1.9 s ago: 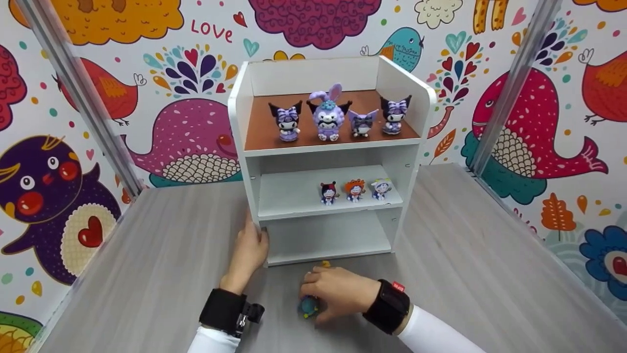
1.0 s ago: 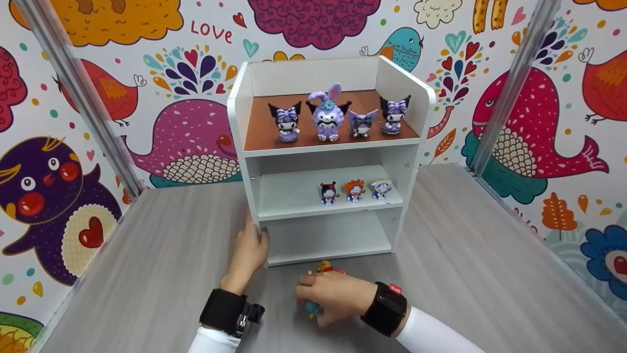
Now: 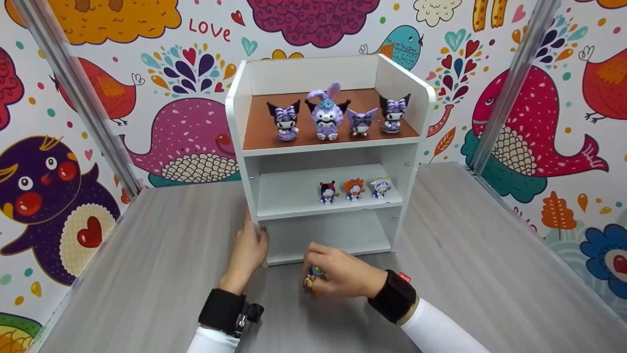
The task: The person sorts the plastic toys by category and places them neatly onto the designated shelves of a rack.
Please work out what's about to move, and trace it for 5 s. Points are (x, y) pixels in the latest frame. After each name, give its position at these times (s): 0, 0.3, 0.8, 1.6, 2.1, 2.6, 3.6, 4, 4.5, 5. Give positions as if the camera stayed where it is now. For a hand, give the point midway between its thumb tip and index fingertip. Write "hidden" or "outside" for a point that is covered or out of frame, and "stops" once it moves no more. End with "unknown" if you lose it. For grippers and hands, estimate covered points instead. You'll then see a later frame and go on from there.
teal-haired doll figurine: (315, 273) (317, 256) (322, 204) (307, 189) (304, 193) stops
right hand: (310, 281) (314, 264) (316, 210) (300, 193) (297, 199) (296, 200) (326, 236) (335, 281) (339, 293) (337, 283)

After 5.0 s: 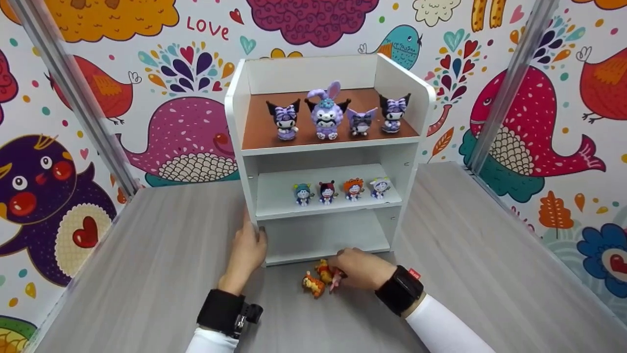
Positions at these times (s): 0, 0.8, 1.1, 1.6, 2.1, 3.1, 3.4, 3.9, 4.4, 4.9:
pink Piglet figurine: (336, 280) (351, 239) (356, 231) (364, 232) stops
right hand: (336, 284) (350, 246) (354, 239) (363, 238) (368, 241) (365, 236) (367, 230) stops

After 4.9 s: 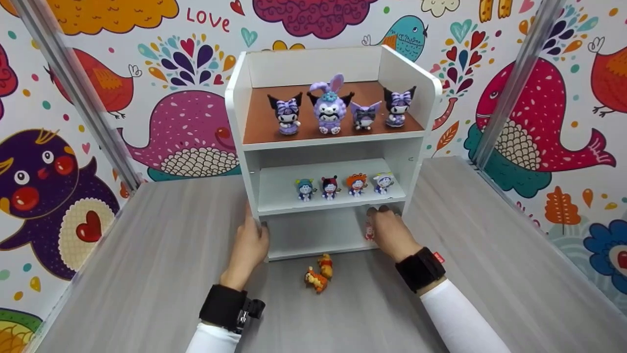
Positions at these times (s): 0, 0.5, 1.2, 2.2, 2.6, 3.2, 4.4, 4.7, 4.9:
Winnie the Pooh figurine: (325, 266) (325, 266) (329, 270) (343, 234) stops
right hand: (374, 228) (336, 256) (325, 284) (342, 239) (342, 236) (341, 238) (343, 235) (333, 240) (316, 264)

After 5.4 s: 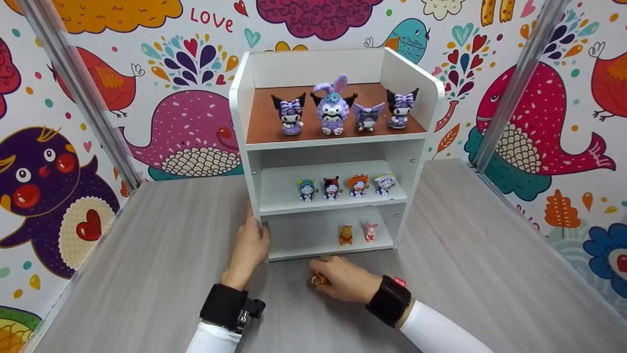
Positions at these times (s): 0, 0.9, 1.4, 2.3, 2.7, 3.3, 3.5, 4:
orange Tigger figurine: (317, 279) (324, 241) stops
right hand: (313, 288) (320, 244) stops

